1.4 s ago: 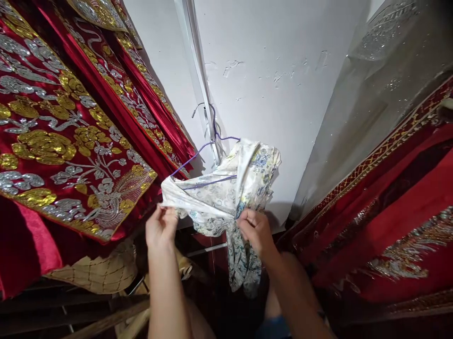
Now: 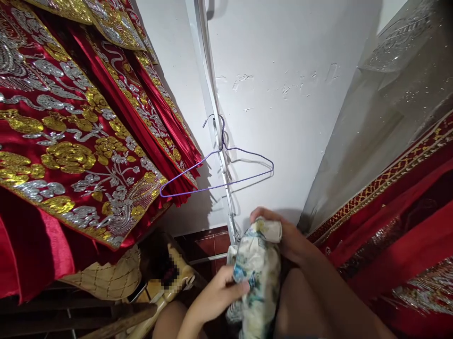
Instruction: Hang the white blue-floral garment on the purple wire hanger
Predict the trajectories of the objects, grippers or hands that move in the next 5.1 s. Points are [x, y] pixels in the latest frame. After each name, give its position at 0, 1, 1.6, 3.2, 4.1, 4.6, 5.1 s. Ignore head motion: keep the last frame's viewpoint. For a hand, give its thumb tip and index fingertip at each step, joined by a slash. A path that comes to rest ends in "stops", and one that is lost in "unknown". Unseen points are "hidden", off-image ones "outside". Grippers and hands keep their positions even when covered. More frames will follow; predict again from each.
white blue-floral garment: [256, 271] [238, 227] [232, 233] [248, 216] [220, 229] [204, 237] [220, 228]
purple wire hanger: [221, 169] [221, 169] [237, 174] [235, 157] hidden hidden [223, 172]
left hand: [250, 280]/[254, 276] [174, 197]/[180, 194] [182, 182]/[189, 174] [192, 163]/[192, 161] unknown
right hand: [257, 224]/[253, 226] [267, 181]/[284, 189] [258, 196]/[265, 205] [320, 179]/[295, 179] unknown

